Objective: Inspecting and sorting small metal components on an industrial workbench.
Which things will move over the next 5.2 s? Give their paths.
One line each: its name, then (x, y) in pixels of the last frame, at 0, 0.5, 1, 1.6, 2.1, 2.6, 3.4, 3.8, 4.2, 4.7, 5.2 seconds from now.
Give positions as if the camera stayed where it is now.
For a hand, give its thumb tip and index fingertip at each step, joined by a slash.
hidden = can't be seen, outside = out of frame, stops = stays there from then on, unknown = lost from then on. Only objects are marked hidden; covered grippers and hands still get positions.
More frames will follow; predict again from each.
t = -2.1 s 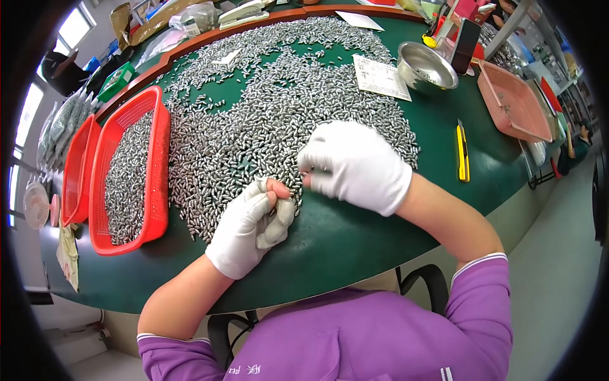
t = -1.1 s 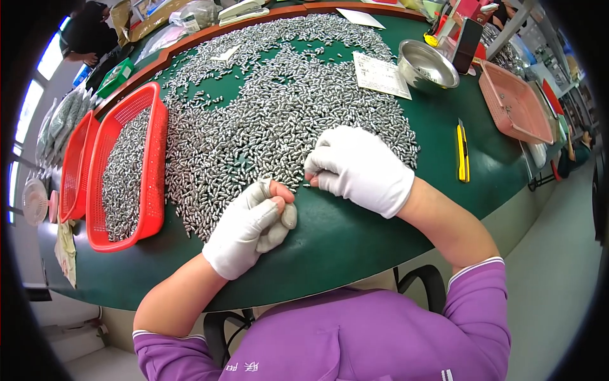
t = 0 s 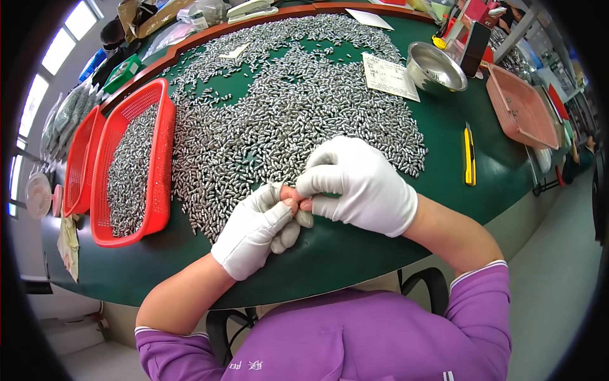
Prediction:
right hand: (309, 206)/(302, 191) (328, 149)/(334, 144) (330, 174)/(334, 167) (306, 205)/(307, 189) (321, 173)/(321, 166) (309, 195)/(307, 184) (319, 182)/(318, 173) (307, 202)/(305, 191) (324, 158)/(323, 151) (327, 170)/(329, 162) (306, 198)/(304, 189)

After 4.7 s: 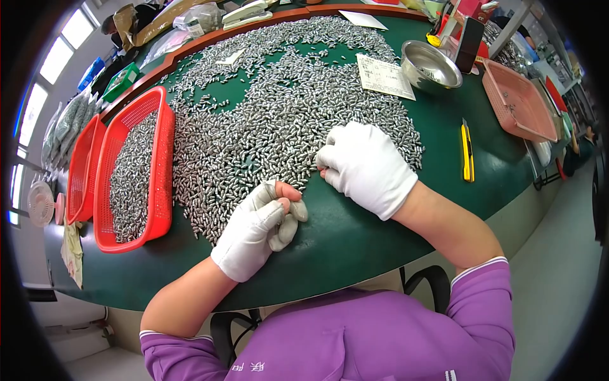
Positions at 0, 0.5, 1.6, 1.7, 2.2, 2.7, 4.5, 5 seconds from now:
right hand: (325, 171)/(327, 164) (304, 200)/(302, 191) (302, 196)/(300, 186) (307, 182)/(305, 174) (318, 177)/(314, 170) (302, 203)/(301, 191) (323, 164)/(325, 156) (305, 197)/(303, 187)

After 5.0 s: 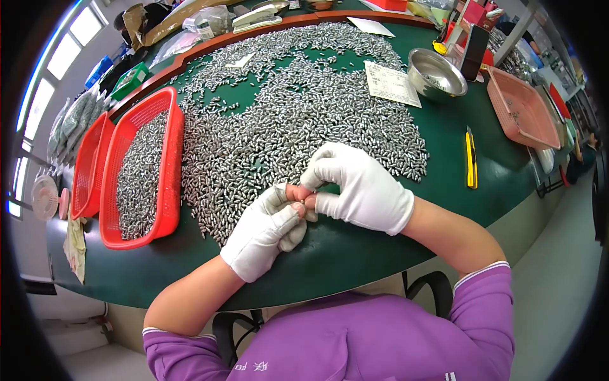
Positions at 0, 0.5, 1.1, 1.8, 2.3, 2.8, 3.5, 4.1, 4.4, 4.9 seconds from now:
small silver metal cylinder: hidden hidden hidden hidden hidden hidden hidden (304, 193) (289, 197) hidden
left hand: (300, 201)/(303, 199) (290, 198)/(298, 199) (293, 199)/(297, 197) (293, 203)/(299, 198) (298, 201)/(304, 197) (298, 205)/(300, 202) (292, 201)/(296, 202) (298, 204)/(300, 200) (288, 194)/(296, 195) (286, 195)/(294, 199)
right hand: (311, 201)/(309, 191) (324, 180)/(320, 173) (319, 186)/(320, 178) (319, 182)/(316, 175) (315, 195)/(313, 187) (319, 182)/(313, 173) (321, 188)/(320, 182) (312, 196)/(309, 186) (322, 187)/(317, 181) (319, 192)/(319, 186)

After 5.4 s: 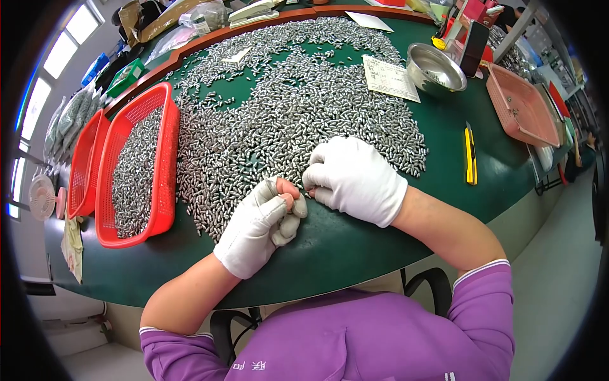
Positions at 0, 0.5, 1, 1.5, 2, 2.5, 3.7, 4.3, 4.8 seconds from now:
left hand: (288, 195)/(292, 198) (297, 199)/(298, 197) (288, 193)/(291, 194) (284, 193)/(288, 192) (286, 192)/(289, 194) (300, 202)/(300, 203) (291, 191)/(304, 200) (288, 188)/(293, 198) (297, 194)/(298, 204)
right hand: (315, 190)/(314, 182) (307, 204)/(304, 192) (320, 183)/(313, 177) (316, 193)/(315, 185) (319, 188)/(320, 181) (307, 201)/(307, 193) (308, 196)/(301, 185) (311, 192)/(313, 181) (307, 196)/(308, 186)

